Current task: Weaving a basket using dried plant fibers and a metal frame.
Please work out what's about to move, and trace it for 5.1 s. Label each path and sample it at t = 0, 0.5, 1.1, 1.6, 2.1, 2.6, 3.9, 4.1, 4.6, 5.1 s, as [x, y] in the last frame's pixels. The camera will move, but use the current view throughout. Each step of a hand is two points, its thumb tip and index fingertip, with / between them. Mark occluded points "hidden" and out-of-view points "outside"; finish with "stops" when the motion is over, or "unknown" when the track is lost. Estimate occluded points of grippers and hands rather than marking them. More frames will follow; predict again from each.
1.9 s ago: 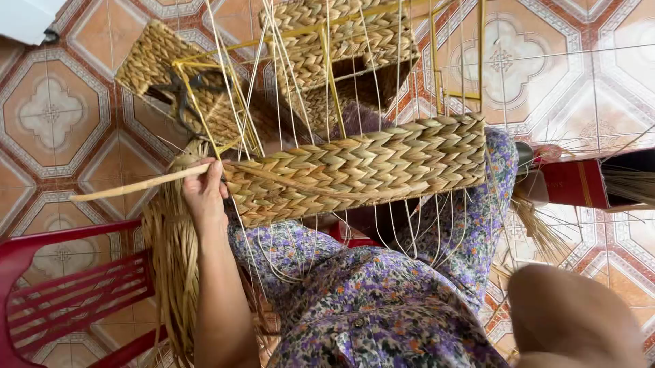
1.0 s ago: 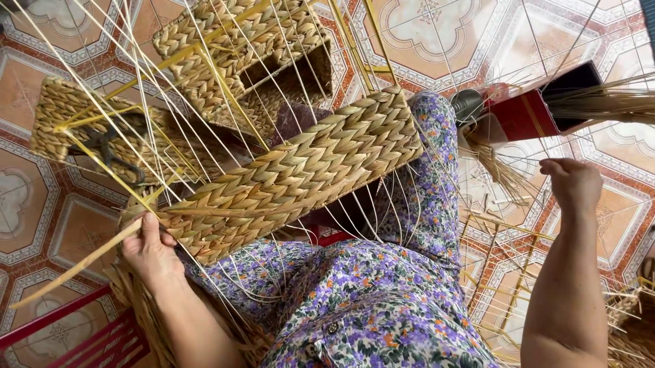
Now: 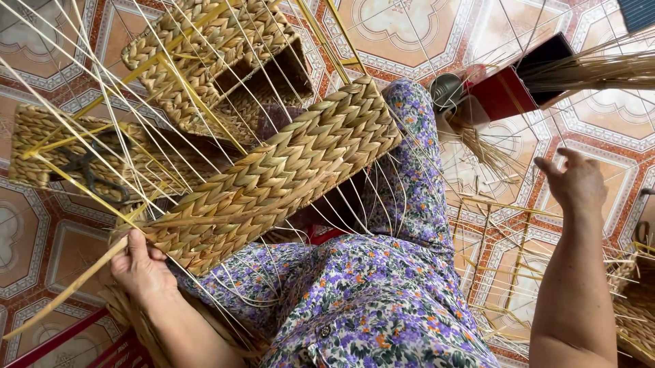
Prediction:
partly woven basket on yellow metal frame: [256, 155] [255, 151] [222, 209] [222, 209] [222, 209] [222, 209] [222, 209] [222, 209] [270, 157] [286, 136]
thin pale rattan stick: [532, 77] [541, 149] [437, 187] [304, 235] [279, 213] [212, 237] [182, 187] [172, 212] [152, 258] [173, 231]
flat tan dried fiber strand: [68, 292] [58, 291] [57, 309] [57, 309] [57, 309] [57, 309] [57, 309] [57, 309] [79, 280] [105, 256]
left hand: [133, 229]/[132, 231] [127, 228]/[124, 227] [68, 336]/outside [166, 255]/[165, 223] [136, 262]/[160, 225] [222, 263]/[244, 245] [175, 310]/[167, 279] outside/[178, 364] [152, 257]/[142, 260] [173, 231]/[175, 230]
right hand: [537, 165]/[558, 158] [600, 161]/[600, 157] [499, 173]/[493, 164] [389, 199]/[380, 192] [385, 175]/[375, 169] [208, 235]/[200, 209] [128, 58]/[143, 75] [4, 198]/outside [115, 254]/[116, 248] [129, 214]/[145, 218]

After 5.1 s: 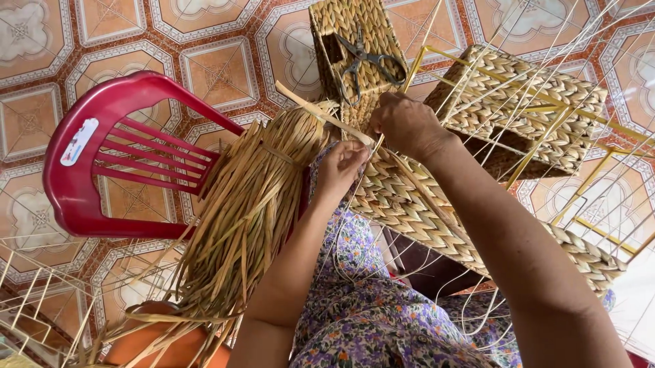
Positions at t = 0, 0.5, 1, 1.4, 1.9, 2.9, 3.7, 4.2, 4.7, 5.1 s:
partly woven basket on yellow metal frame: [496, 196] [501, 202] [498, 204] [499, 206] [502, 204] [500, 209] stops
thin pale rattan stick: [372, 155] [379, 143] [381, 133] [383, 106] hidden hidden hidden hidden hidden hidden
flat tan dried fiber strand: [323, 116] [437, 182] [428, 199] [426, 117] [421, 216] [525, 194] [430, 188] [443, 185] [441, 172] [448, 149]
long brownish dried fiber strand: [435, 206] [435, 206] [435, 206] [439, 210] [416, 170] [440, 169] [560, 113] [467, 176] [476, 169] [472, 182]
left hand: [366, 154]/[364, 153] [376, 155]/[387, 139] [388, 152]/[387, 153] [382, 143]/[389, 137] [397, 144]/[392, 152] [405, 151]/[408, 155] [404, 149]/[405, 155] [424, 150]/[429, 153] [403, 138]/[403, 133] [423, 156]/[423, 154]
right hand: [385, 120]/[381, 132] [384, 128]/[380, 120] [420, 181]/[412, 170] [407, 146]/[398, 143] [402, 147]/[401, 147] [432, 163]/[436, 159] [461, 151]/[448, 149] [461, 188]/[460, 178] [454, 206]/[463, 182] [470, 155]/[469, 139]

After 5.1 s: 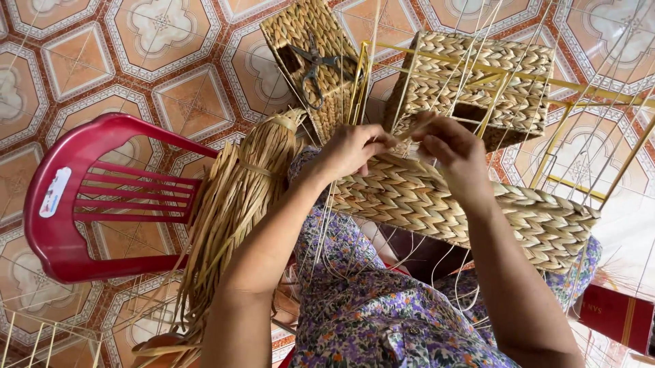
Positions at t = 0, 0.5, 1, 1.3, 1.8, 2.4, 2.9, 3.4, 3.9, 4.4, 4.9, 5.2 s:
partly woven basket on yellow metal frame: [469, 186] [470, 188] [471, 190] [471, 189] [472, 190] [469, 185] [467, 187] [451, 171] [446, 176] [439, 186] [466, 200] [467, 198]
flat tan dried fiber strand: [404, 138] [401, 171] [411, 183] [413, 168] [482, 139] [423, 176] [423, 177] [420, 167] [425, 173] [431, 181] [436, 188] [419, 185]
long brownish dried fiber strand: [414, 167] [409, 149] [411, 161] [411, 162] [420, 181] [495, 157] [427, 170] hidden hidden hidden hidden hidden
left hand: [384, 150]/[385, 147] [384, 143]/[385, 147] [380, 129]/[381, 128] [394, 158]/[401, 128] [394, 152]/[395, 152] [408, 151]/[414, 151] [400, 137]/[401, 145] [373, 140]/[373, 128] [375, 154]/[382, 151] [373, 158]/[380, 157] [413, 168]/[417, 164] [407, 151]/[410, 139]
right hand: [425, 140]/[420, 126] [397, 150]/[404, 139] [425, 168]/[435, 165] [425, 180]/[432, 178] [421, 135]/[422, 135] [442, 161]/[447, 146] [442, 193]/[450, 177] [411, 189]/[430, 165] [401, 175]/[406, 163] [394, 168]/[403, 149] [426, 175]/[438, 171] [435, 179]/[438, 175]

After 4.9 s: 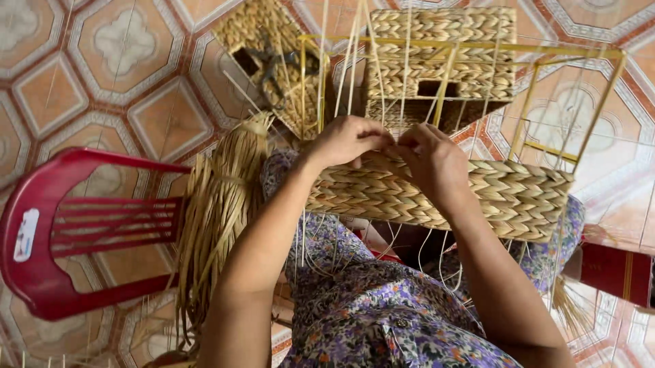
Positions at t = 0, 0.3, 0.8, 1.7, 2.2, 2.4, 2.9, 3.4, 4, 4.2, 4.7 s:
partly woven basket on yellow metal frame: [440, 169] [440, 167] [421, 158] [421, 158] [421, 158] [421, 158] [421, 158] [433, 158] stops
flat tan dried fiber strand: [397, 162] [380, 160] [404, 188] [404, 188] [404, 188] [404, 188] [404, 188] [404, 188] [394, 168] [397, 161] [404, 143]
long pale dried fiber strand: hidden hidden [182, 188] [182, 183] [162, 200] [177, 183] [516, 195] [475, 170] [497, 179] [503, 187] [523, 203]
left hand: [383, 143]/[388, 138] [372, 126]/[375, 114] [186, 177]/[187, 172] [175, 150]/[172, 147] [157, 168]/[155, 160] [196, 155]/[195, 139] [404, 178]/[404, 160] [380, 137]/[374, 130] [371, 150]/[368, 146] [376, 139]/[373, 132] [398, 146]/[397, 145]
right hand: [395, 149]/[407, 143] [406, 151]/[409, 147] [521, 189]/[517, 188] [534, 199]/[532, 190] [485, 181]/[482, 178] [438, 185]/[437, 177] [607, 188]/[600, 186] [574, 194]/[575, 185] [385, 142]/[390, 133] [383, 141]/[397, 135] [411, 145]/[415, 142]

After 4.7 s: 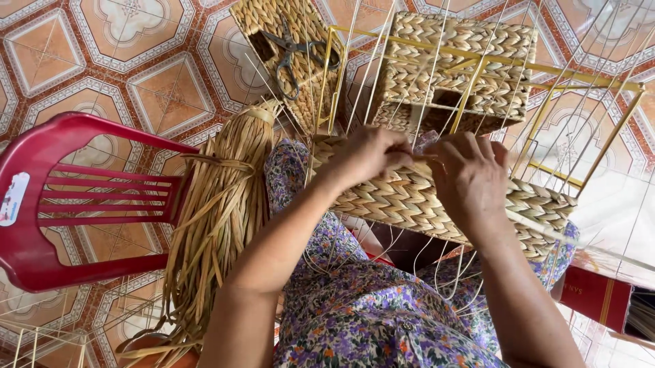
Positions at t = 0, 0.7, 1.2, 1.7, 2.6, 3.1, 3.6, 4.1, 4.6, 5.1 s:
partly woven basket on yellow metal frame: [445, 172] [446, 173] [447, 174] [439, 163] [441, 165] [447, 173] [430, 174] [432, 171] [425, 172] [428, 167]
flat tan dried fiber strand: [425, 158] [471, 129] [440, 161] hidden hidden [462, 213] [432, 207] [445, 172] hidden hidden
long pale dried fiber strand: [532, 225] [452, 211] [459, 223] [506, 239] [503, 171] [562, 162] [457, 182] [512, 213] [544, 246] [485, 228]
left hand: [410, 159]/[408, 159] [407, 152]/[405, 151] [400, 131]/[400, 128] [395, 154]/[408, 145] [389, 152]/[395, 147] [409, 151]/[411, 152] [412, 142]/[411, 148] [416, 158]/[423, 137] [412, 140]/[401, 147] [413, 154]/[417, 151]
right hand: [426, 160]/[429, 157] [443, 150]/[450, 129] [462, 173]/[475, 167] [415, 160]/[421, 146] [396, 162]/[411, 165] [477, 158]/[459, 153] [467, 192]/[486, 192] [465, 194]/[452, 185] [441, 135]/[440, 128] [464, 159]/[457, 151]

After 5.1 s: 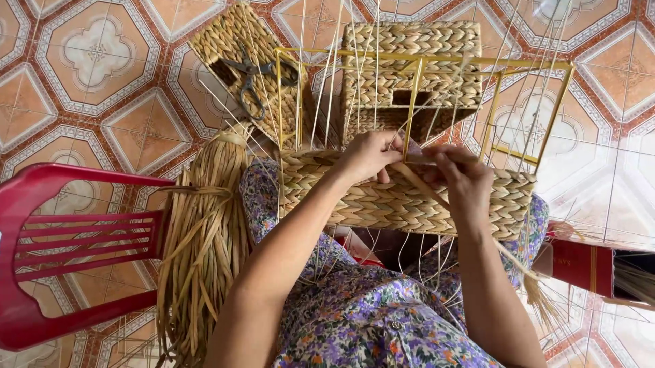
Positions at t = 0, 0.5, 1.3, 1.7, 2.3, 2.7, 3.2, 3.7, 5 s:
partly woven basket on yellow metal frame: [407, 169] [406, 167] [402, 169] [406, 168] [400, 170] [403, 170] [406, 169] [397, 179] [397, 179]
long pale dried fiber strand: [471, 220] [470, 212] [482, 107] [470, 168] [501, 181] [507, 200] [468, 187] [420, 247] [420, 247]
left hand: [392, 158]/[397, 154] [407, 169]/[425, 156] [414, 150]/[415, 152] [424, 157]/[432, 157] [423, 168]/[428, 165] [420, 150]/[423, 149] [436, 154]/[440, 154] [309, 180]/[312, 168] [316, 211]/[336, 215]
right hand: [439, 157]/[432, 150] [455, 216]/[457, 206] [466, 139]/[461, 142] [462, 177]/[469, 157] [455, 169]/[446, 164] [434, 155]/[437, 150] [459, 167]/[469, 164] [539, 204]/[536, 199] [413, 203]/[405, 174]

